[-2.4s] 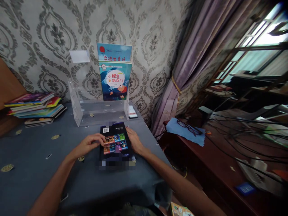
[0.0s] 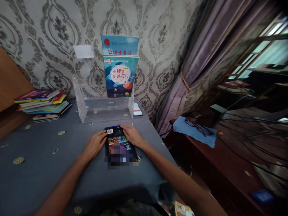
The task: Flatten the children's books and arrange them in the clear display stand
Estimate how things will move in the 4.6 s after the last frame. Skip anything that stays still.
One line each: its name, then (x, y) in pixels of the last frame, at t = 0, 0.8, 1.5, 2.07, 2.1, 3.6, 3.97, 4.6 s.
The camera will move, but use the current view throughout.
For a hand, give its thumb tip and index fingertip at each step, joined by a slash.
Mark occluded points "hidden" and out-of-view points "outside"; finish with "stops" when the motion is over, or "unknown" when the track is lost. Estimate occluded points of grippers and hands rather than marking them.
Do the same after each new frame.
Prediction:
left hand: (105, 137)/(108, 134) (118, 130)/(124, 128) (118, 130)/(123, 128) (118, 129)/(123, 128) (118, 129)/(123, 128) (119, 130)/(123, 128) (119, 130)/(123, 128) (110, 125)/(114, 126)
right hand: (123, 131)/(119, 127) (127, 130)/(121, 125) (130, 136)/(123, 132) (135, 149)/(126, 145) (136, 150)/(126, 146) (137, 172)/(128, 159) (122, 181)/(113, 172) (112, 180)/(103, 176)

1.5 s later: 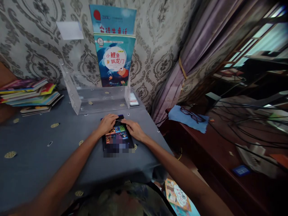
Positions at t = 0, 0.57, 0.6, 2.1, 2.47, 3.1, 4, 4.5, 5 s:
left hand: (115, 120)/(120, 118) (115, 120)/(119, 118) (115, 120)/(119, 118) (115, 120)/(119, 118) (115, 120)/(119, 119) (106, 116)/(110, 117) (100, 141)/(106, 132) (102, 130)/(105, 122) (101, 130)/(106, 124)
right hand: (127, 125)/(120, 122) (132, 137)/(123, 134) (132, 138)/(123, 135) (134, 159)/(125, 148) (120, 167)/(111, 159) (110, 166)/(102, 164) (111, 164)/(104, 165) (120, 150)/(115, 144) (126, 146)/(123, 133)

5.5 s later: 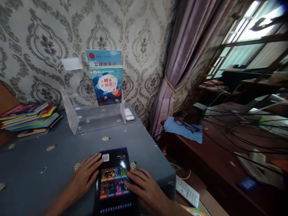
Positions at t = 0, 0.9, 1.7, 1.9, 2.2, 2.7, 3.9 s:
dark blue children's book: (115, 181) (110, 144) (109, 127) (109, 126) (109, 127) (109, 110) (112, 98)
left hand: (96, 170)/(104, 159) (99, 155)/(101, 155) (100, 137)/(100, 137) (100, 137)/(100, 137) (100, 137)/(100, 137) (99, 118)/(100, 120) (100, 106)/(101, 106)
right hand: (135, 194)/(124, 182) (125, 146)/(124, 150) (122, 130)/(120, 131) (122, 130)/(120, 132) (122, 130)/(120, 132) (121, 114)/(119, 112) (122, 101)/(120, 99)

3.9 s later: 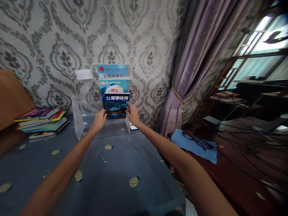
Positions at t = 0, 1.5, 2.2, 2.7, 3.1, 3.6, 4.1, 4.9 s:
left hand: (106, 114)/(107, 113) (107, 112)/(108, 113) (107, 112)/(107, 112) (106, 111)/(106, 111) (106, 109)/(106, 112) stops

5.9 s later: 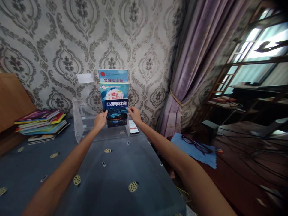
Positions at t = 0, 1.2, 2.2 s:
left hand: (107, 111)/(108, 118) (107, 112)/(107, 117) (80, 126)/(82, 124)
right hand: (127, 108)/(129, 112) (127, 109)/(128, 112) (112, 151)/(111, 155)

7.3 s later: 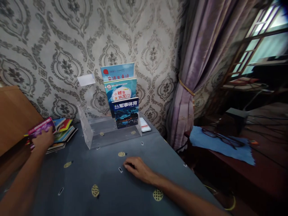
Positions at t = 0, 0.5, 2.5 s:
magenta children's book: (42, 132) hidden (55, 144)

